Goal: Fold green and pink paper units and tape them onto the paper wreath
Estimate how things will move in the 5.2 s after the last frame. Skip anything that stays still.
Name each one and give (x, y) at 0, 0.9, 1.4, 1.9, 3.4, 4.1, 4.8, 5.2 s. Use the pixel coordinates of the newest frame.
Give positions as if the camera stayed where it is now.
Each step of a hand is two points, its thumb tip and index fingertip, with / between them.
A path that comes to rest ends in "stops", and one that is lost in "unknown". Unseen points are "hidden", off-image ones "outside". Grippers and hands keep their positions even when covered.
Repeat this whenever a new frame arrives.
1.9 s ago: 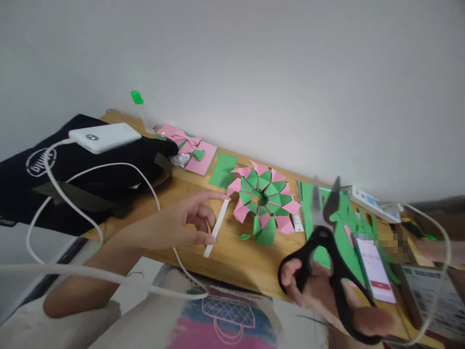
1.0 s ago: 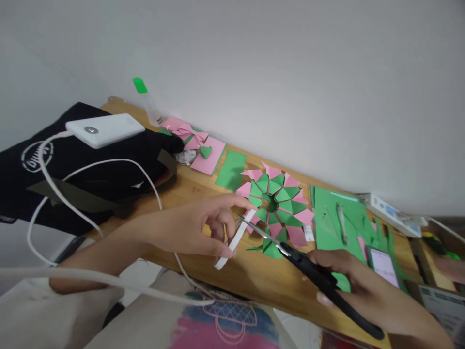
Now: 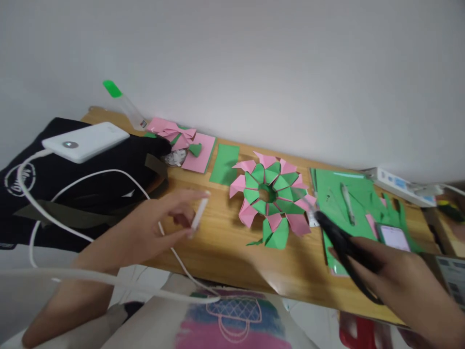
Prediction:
pink and green paper wreath: (271, 197) (271, 197) (271, 197) (271, 197) (265, 203) (266, 205) (280, 202) (293, 200)
white tape strip: (198, 215) (226, 223) (252, 247) (266, 286) hidden (288, 200) (304, 128) (326, 126)
left hand: (195, 230)/(207, 199) (230, 224)/(228, 224) (249, 249)/(259, 226) (239, 237)/(237, 239) (246, 223)/(245, 223) (248, 222)/(255, 224) (281, 165)/(282, 172) (296, 165)/(301, 169)
right hand: (332, 251)/(335, 257) (325, 242)/(329, 242) (262, 252)/(255, 255) (275, 290)/(270, 295) (263, 235)/(266, 204) (271, 243)/(290, 198) (294, 167)/(302, 132) (311, 166)/(327, 129)

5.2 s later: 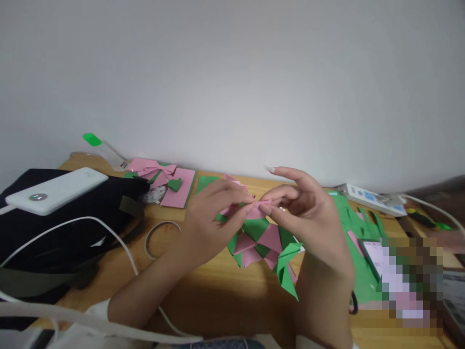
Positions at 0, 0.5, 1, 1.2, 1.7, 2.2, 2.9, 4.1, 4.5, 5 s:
pink and green paper wreath: (262, 233) (257, 240) (253, 243) (252, 243) (251, 237) stops
white tape strip: (269, 169) (270, 170) (262, 173) (261, 173) (263, 174) (254, 180) (256, 170) (244, 181) stops
left hand: (251, 203)/(255, 207) (249, 216)/(254, 217) (253, 214)/(249, 218) (250, 211)/(249, 215) (244, 208)/(245, 206) (242, 207)/(244, 207) (245, 205)/(244, 206) (238, 202)/(248, 206) (243, 210)/(251, 207) (244, 206)/(246, 203)
right hand: (262, 205)/(271, 170) (261, 212)/(273, 173) (256, 214)/(267, 177) (256, 212)/(266, 177) (261, 201)/(266, 177) (251, 215)/(259, 182) (252, 206)/(261, 172) (245, 207)/(250, 183) (244, 206)/(249, 184) (246, 214)/(250, 185)

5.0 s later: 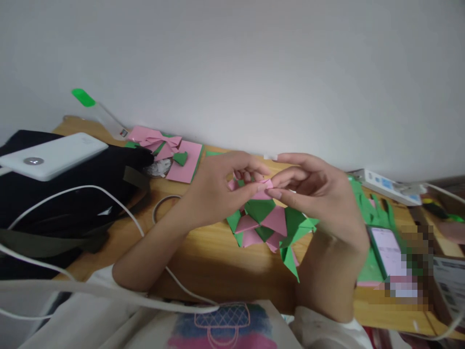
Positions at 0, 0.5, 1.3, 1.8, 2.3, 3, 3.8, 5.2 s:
pink and green paper wreath: (266, 218) (265, 215) (266, 213) (264, 206) (264, 206) (262, 206) (263, 203) (287, 248)
white tape strip: (270, 157) (272, 153) (275, 152) (271, 150) (272, 148) (273, 145) (275, 143) (301, 173)
left hand: (266, 183)/(269, 180) (263, 177)/(272, 176) (267, 172)/(276, 172) (265, 169)/(272, 171) (265, 166)/(271, 173) (264, 167)/(273, 174) (265, 167)/(273, 173) (292, 197)/(277, 208)
right hand: (270, 193)/(276, 160) (270, 182)/(274, 157) (274, 177)/(275, 155) (270, 173)/(272, 152) (276, 168)/(277, 150) (272, 171)/(276, 148) (272, 171)/(277, 144) (301, 207)/(297, 175)

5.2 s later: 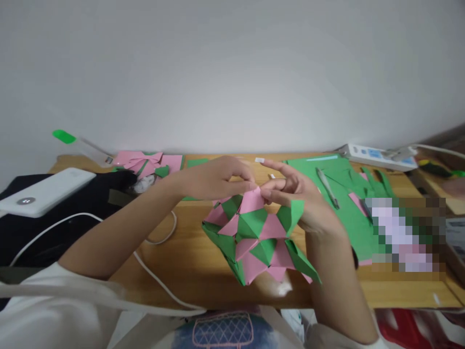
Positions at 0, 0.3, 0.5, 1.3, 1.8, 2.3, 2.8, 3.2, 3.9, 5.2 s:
pink and green paper wreath: (256, 236) (253, 235) (253, 234) (238, 237) (235, 239) (235, 236) (233, 236) (230, 231) (238, 240) (241, 242)
white tape strip: (259, 160) (257, 164) (255, 164) (241, 200) (239, 199) (237, 196) (237, 197) (236, 196) (242, 209) (245, 203)
left hand: (253, 185)/(241, 199) (253, 190)/(249, 200) (253, 194)/(248, 203) (239, 196)/(236, 205) (236, 197)/(235, 206) (234, 190)/(231, 203) (234, 195)/(232, 202) (238, 196)/(231, 201) (245, 209)/(238, 222) (243, 202)/(236, 213)
right hand: (261, 192)/(262, 163) (258, 195)/(257, 168) (257, 195)/(255, 168) (290, 194)/(250, 203) (279, 197)/(244, 203) (279, 198)/(244, 202) (275, 203)/(242, 201) (258, 210)/(239, 205) (265, 206)/(258, 203) (254, 209)/(247, 203)

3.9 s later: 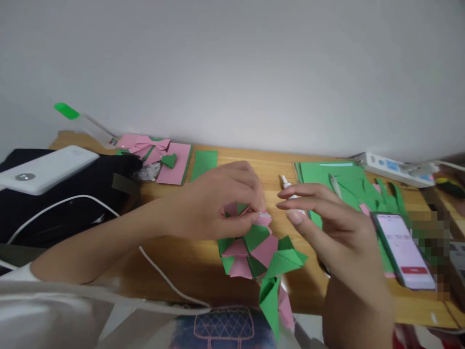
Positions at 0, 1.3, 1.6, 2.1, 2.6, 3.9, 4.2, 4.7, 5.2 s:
pink and green paper wreath: (256, 250) (262, 254) (265, 262) (282, 281) (282, 315) hidden hidden hidden (195, 274)
white tape strip: (263, 215) (269, 210) (272, 221) (280, 236) (268, 235) hidden hidden hidden hidden
left hand: (266, 216)/(257, 229) (265, 209)/(256, 220) (275, 225)/(265, 233) (285, 256)/(276, 259) (252, 241)/(253, 258) unknown
right hand: (287, 214)/(280, 211) (278, 218)/(272, 212) (277, 222)/(276, 226) (280, 237)/(286, 241) (266, 238)/(276, 245) unknown

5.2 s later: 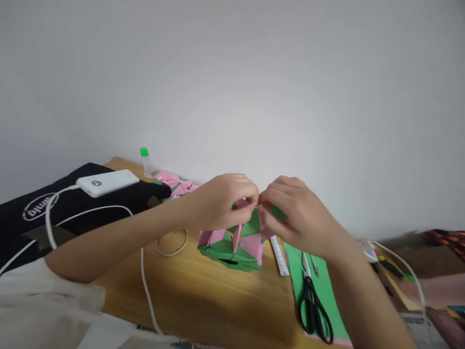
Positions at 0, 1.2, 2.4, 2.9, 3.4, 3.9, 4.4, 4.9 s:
pink and green paper wreath: (238, 236) (218, 213) (206, 208) (206, 209) (208, 205) (206, 201) (201, 201) (201, 202)
left hand: (251, 204)/(249, 214) (221, 193)/(222, 198) (205, 190)/(205, 197) (205, 189)/(205, 195) (207, 187)/(206, 195) stops
right hand: (262, 208)/(263, 216) (232, 190)/(230, 196) (214, 189)/(210, 193) (217, 185)/(210, 192) (219, 184)/(212, 193) (215, 178)/(218, 185) (210, 181)/(215, 191) (215, 183)/(216, 193)

